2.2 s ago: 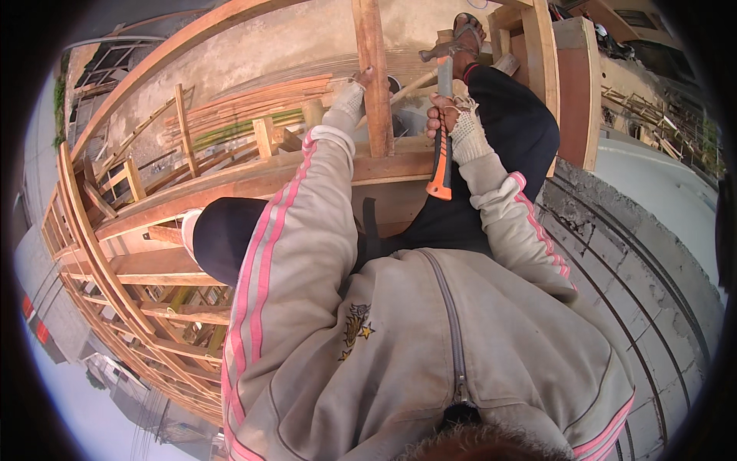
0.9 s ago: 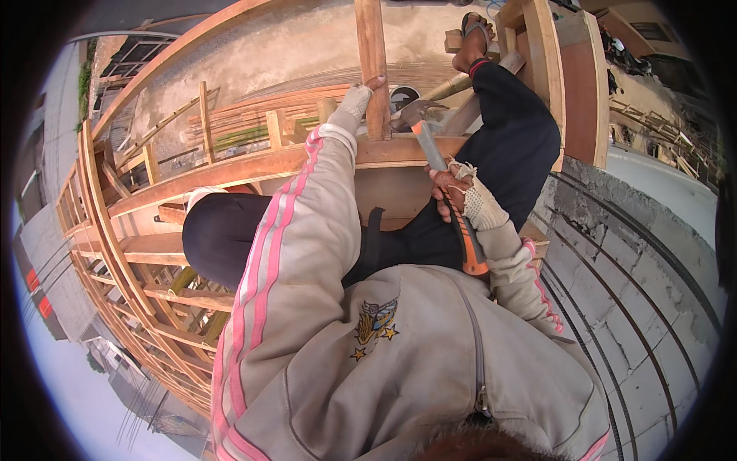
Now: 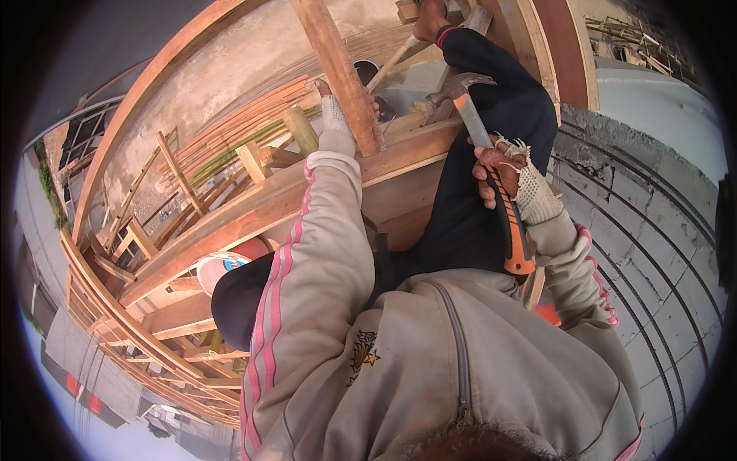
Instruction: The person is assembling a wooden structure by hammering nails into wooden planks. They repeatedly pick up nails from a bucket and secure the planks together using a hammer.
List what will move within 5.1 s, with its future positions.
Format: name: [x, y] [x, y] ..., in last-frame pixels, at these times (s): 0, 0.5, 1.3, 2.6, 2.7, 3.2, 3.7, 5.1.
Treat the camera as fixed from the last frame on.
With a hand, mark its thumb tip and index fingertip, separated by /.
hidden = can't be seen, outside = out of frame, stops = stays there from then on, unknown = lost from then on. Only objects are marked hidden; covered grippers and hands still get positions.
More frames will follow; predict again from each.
claw hammer with orange and black handle: [489, 165] [479, 165] [478, 131] [499, 105] [483, 121] [551, 30] [577, 21] [565, 50]
left hand: [309, 84]/[363, 90] [307, 88]/[359, 91] [307, 90]/[354, 86] [337, 90]/[340, 100] [340, 93]/[343, 104] [333, 87]/[349, 100] [333, 87]/[348, 105] [331, 90]/[345, 94]
right hand: [477, 148]/[473, 152] [470, 138]/[466, 147] [465, 112]/[459, 115] [484, 96]/[468, 91] [475, 107]/[456, 102] [513, 10]/[492, 10] [534, 3]/[508, 3] [545, 22]/[533, 27]

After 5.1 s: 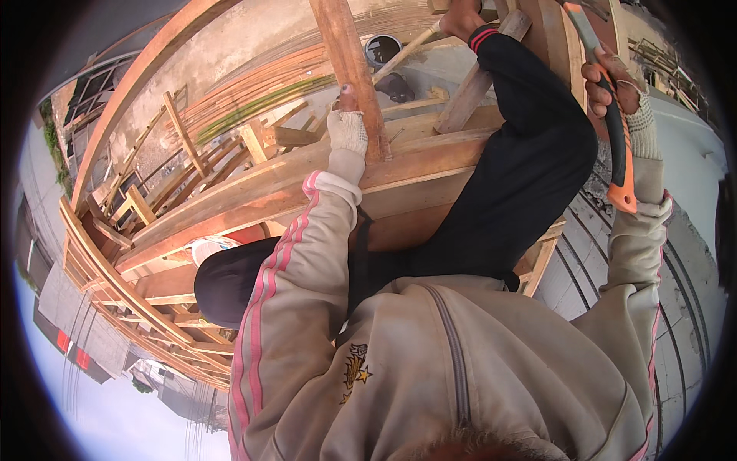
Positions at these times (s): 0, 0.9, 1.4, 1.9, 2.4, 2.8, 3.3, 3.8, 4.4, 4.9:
claw hammer with orange and black handle: [606, 90] [501, 165] [513, 149] [442, 200] [450, 208] [457, 208] [445, 207] [485, 153] [511, 126] [472, 141]
left hand: [342, 84]/[357, 87] [340, 83]/[356, 86] [359, 61]/[365, 68] [369, 58]/[365, 67] [371, 58]/[362, 69] [367, 59]/[361, 67] [368, 60]/[361, 72] [362, 85]/[360, 97] [367, 88]/[363, 100] [127, 329]/[113, 270]
right hand: [592, 54]/[577, 55] [492, 147]/[478, 126] [506, 159]/[509, 113] [446, 212]/[444, 193] [443, 224]/[446, 199] [447, 220]/[441, 181] [447, 217]/[440, 184] [475, 126]/[466, 111] [501, 104]/[493, 78] [455, 144]/[454, 111]

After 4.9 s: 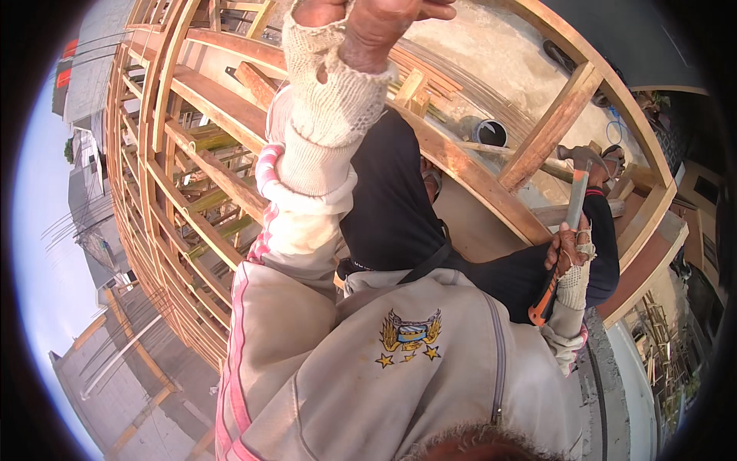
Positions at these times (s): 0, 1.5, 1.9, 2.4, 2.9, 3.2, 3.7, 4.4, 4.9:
claw hammer with orange and black handle: [570, 230] [514, 234] [511, 240] [528, 236] [566, 226] [559, 212] [564, 164] [577, 124] [574, 127]
steel nail: hidden hidden [297, 115] [250, 61] hidden hidden hidden hidden hidden
left hand: [386, 2]/outside [329, 125]/[333, 125] [310, 109]/[319, 113] [257, 72]/[264, 51] [503, 147]/[502, 143] [505, 153]/[504, 147] [509, 154]/[505, 154] stops
right hand: [566, 222]/[572, 208] [506, 243]/[512, 236] [501, 241]/[509, 237] [518, 234]/[523, 225] [557, 217]/[562, 216] [549, 206]/[558, 196] [560, 168]/[564, 139] [567, 126]/[572, 98] [561, 132]/[563, 110]

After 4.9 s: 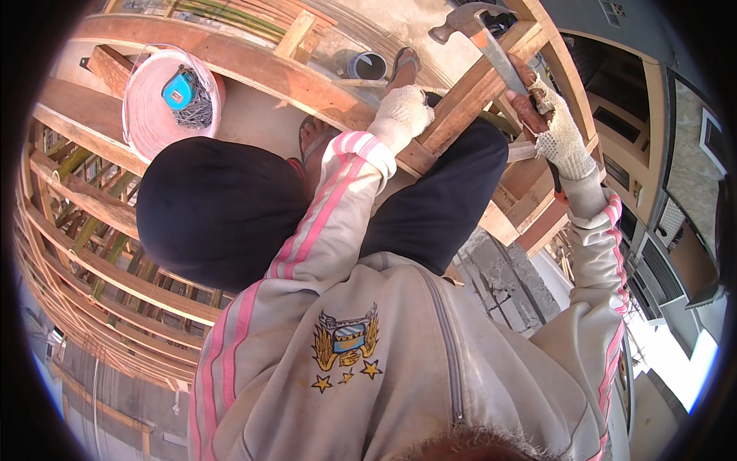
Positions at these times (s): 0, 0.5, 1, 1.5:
claw hammer with orange and black handle: [522, 95] [502, 105] [503, 109] [544, 125]
left hand: [425, 108]/[418, 112] [422, 111]/[416, 113] [420, 113]/[414, 115] [451, 81]/[458, 102]
right hand: [508, 99]/[507, 71] [499, 110]/[496, 81] [501, 118]/[499, 93] [532, 142]/[539, 105]

